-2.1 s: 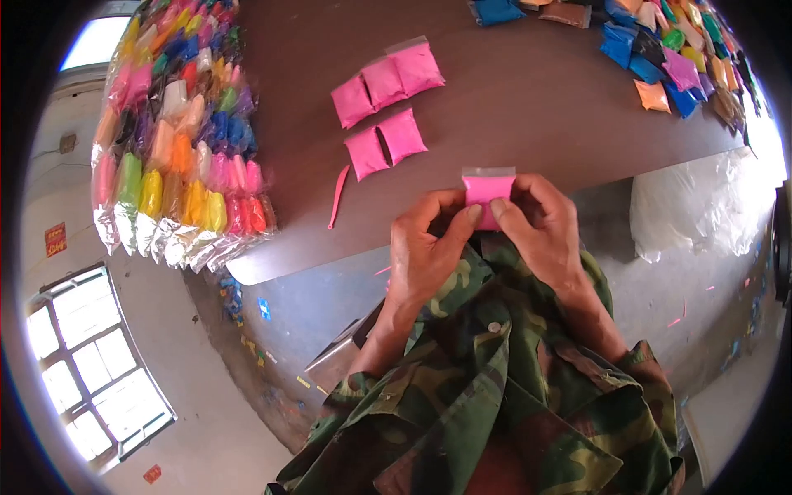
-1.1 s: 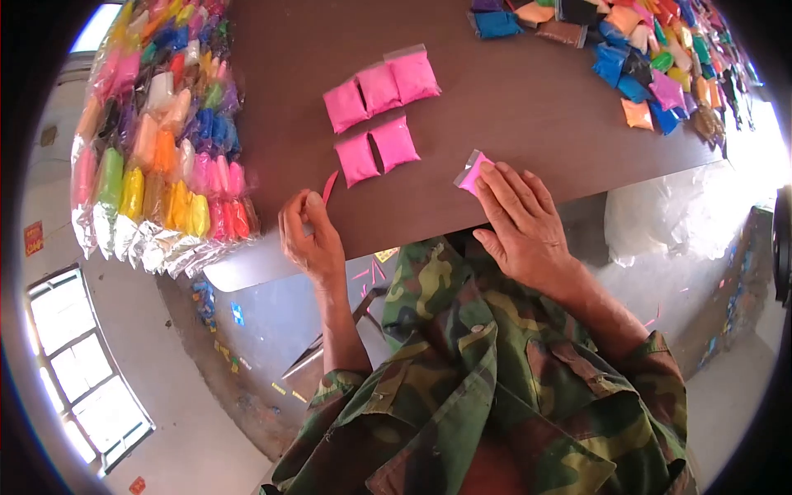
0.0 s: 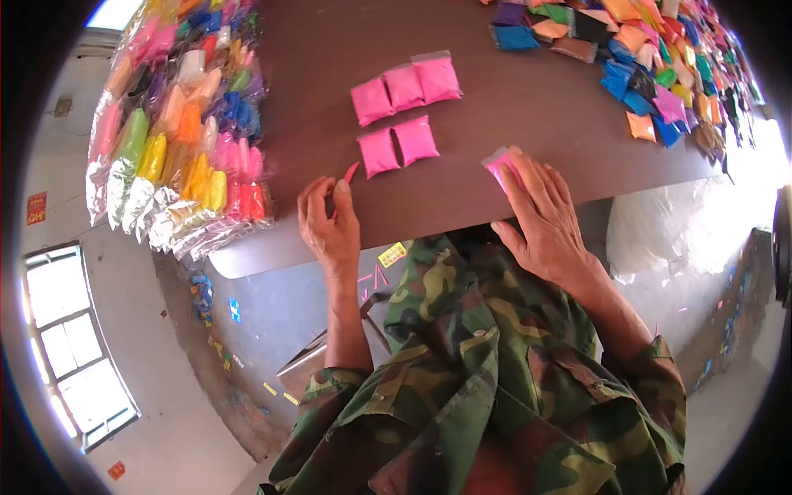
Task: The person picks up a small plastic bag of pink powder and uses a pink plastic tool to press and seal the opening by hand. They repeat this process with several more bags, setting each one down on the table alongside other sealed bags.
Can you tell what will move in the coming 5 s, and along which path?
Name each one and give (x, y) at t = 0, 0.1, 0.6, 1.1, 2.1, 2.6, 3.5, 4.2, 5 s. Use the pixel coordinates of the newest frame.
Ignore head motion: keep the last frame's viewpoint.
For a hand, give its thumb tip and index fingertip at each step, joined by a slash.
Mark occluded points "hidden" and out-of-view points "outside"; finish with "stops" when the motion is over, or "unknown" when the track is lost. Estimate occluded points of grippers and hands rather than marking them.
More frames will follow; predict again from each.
small zip bag of pink powder: (505, 171) (505, 176) (501, 174) (504, 169) (511, 171) (513, 172) (516, 173) (530, 176) (523, 178)
pink plastic knife tool: (342, 187) (345, 189) (346, 184) (337, 189) (488, 166) (514, 137) (490, 155) (513, 170) hidden
left hand: (343, 184)/(332, 182) (344, 184)/(333, 182) (349, 184)/(337, 179) (332, 195)/(331, 196) (480, 168)/(474, 170) (504, 138)/(494, 144) (483, 157)/(475, 164) (509, 168)/(500, 172) (496, 185)/(489, 190)
right hand: (500, 226)/(507, 165) (509, 216)/(521, 157) (506, 228)/(505, 174) (502, 231)/(499, 178) (512, 221)/(510, 183) unknown

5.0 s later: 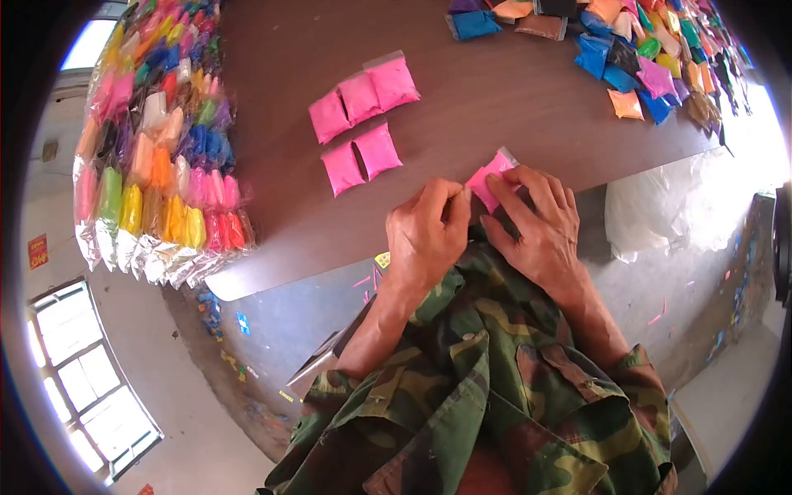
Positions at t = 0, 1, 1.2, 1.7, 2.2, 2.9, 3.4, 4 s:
left hand: (463, 191)/(456, 197) (465, 197)/(456, 204) (452, 193)/(444, 201) (445, 190)/(439, 197) (477, 191)/(471, 189) (486, 178)/(485, 173) (483, 177)/(479, 176) (450, 185)/(448, 183)
right hand: (496, 221)/(496, 185) (489, 196)/(499, 174) (486, 196)/(499, 174) (493, 199)/(501, 171) (513, 175)/(517, 159) (506, 191)/(513, 173) stops

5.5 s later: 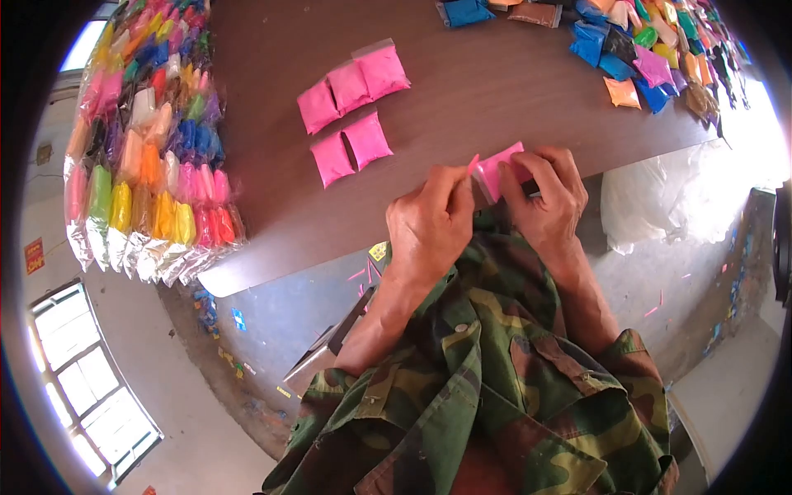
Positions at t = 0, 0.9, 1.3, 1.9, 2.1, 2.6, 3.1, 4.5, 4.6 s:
small zip bag of pink powder: (500, 172) (501, 164) (500, 165) (502, 166) (495, 177) (388, 210) (312, 218) (444, 153) (470, 150)
pink plastic knife tool: (470, 167) (474, 164) (468, 168) (367, 188) (291, 202) (290, 208) (293, 218) stops
left hand: (462, 179)/(462, 177) (467, 177)/(466, 176) (462, 182)/(460, 178) (362, 198)/(359, 199) (290, 209)/(287, 212) (283, 212)/(274, 210) (329, 227)/(335, 213) (443, 176)/(439, 168) (465, 169)/(461, 163)
right hand: (507, 168)/(519, 159) (507, 182)/(516, 162) (506, 181)/(516, 161) (507, 180)/(519, 153) (512, 175)/(515, 162) (415, 185)/(409, 190) (347, 223)/(346, 206) (445, 154)/(438, 150) (470, 148)/(461, 144)

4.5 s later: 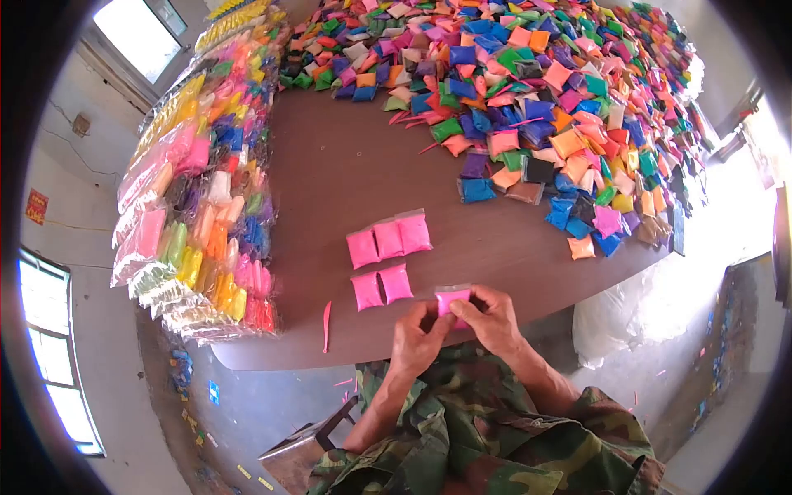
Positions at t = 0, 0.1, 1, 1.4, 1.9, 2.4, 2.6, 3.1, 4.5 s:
small zip bag of pink powder: (453, 303) (469, 302) (470, 290) (466, 292) (466, 292) (466, 292) (466, 292) (466, 292) (367, 286)
left hand: (448, 316)/(446, 310) (464, 313)/(461, 308) (442, 325)/(437, 313) (435, 319)/(434, 314) (437, 319)/(433, 313) (435, 320)/(432, 314) (436, 319)/(433, 312) (445, 318)/(439, 311) (380, 298)/(357, 288)
right hand: (453, 303)/(448, 299) (468, 300)/(463, 296) (481, 287)/(489, 265) (480, 249)/(474, 230) (460, 259)/(452, 237) (467, 247)/(460, 237) (470, 244)/(465, 239) (468, 261)/(466, 242) (500, 269)/(496, 260)

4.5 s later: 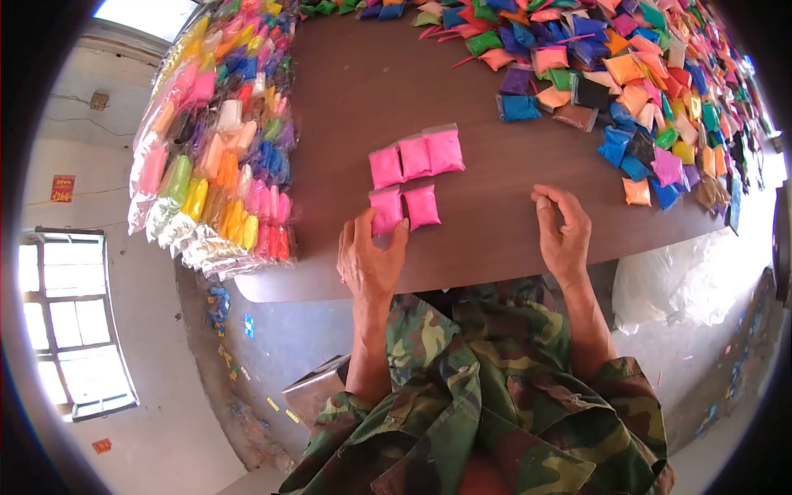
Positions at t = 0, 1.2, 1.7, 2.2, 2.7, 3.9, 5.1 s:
small zip bag of pink powder: hidden hidden hidden hidden hidden (669, 40) (581, 153)
left hand: (401, 224)/(375, 211) (522, 255)/(514, 236) (514, 251)/(509, 237) (520, 248)/(512, 235) (517, 247)/(511, 234) (511, 250)/(509, 240) (513, 249)/(509, 240)
right hand: (542, 200)/(539, 189) (621, 187)/(623, 173) (722, 111)/(722, 106) (693, 63)/(702, 65) (677, 36)/(682, 29) (652, 40)/(663, 19) (589, 164)/(594, 148)

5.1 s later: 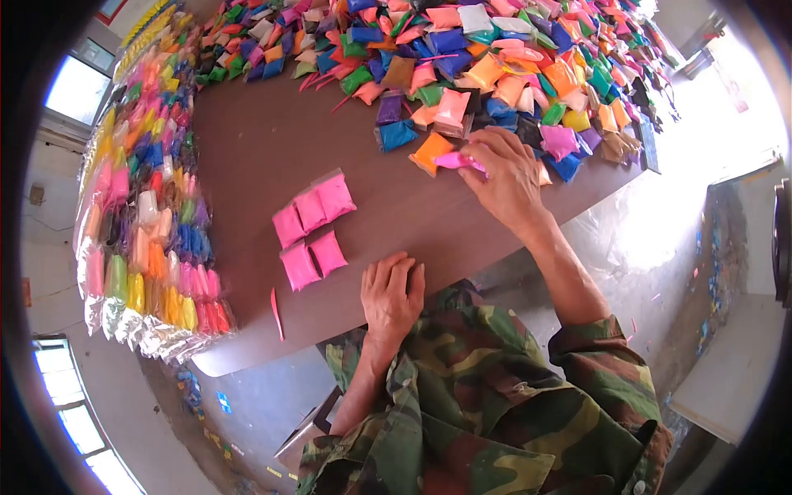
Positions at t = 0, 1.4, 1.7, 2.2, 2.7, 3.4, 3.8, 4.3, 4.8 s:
small zip bag of pink powder: (458, 161) (399, 265) (406, 268) (405, 277) (406, 273) (405, 283) stops
left hand: (419, 268)/(411, 262) (403, 276)/(397, 268) (408, 277)/(401, 272) (403, 282)/(401, 281) (404, 284)/(404, 281) (408, 287)/(403, 289) stops
right hand: (469, 168)/(469, 152) (404, 264)/(401, 257) (402, 269)/(399, 262) (405, 261)/(395, 252) (405, 272)/(402, 263) (398, 270)/(401, 271) (394, 274)/(398, 272) (397, 270)/(406, 272) (403, 262)/(405, 258)

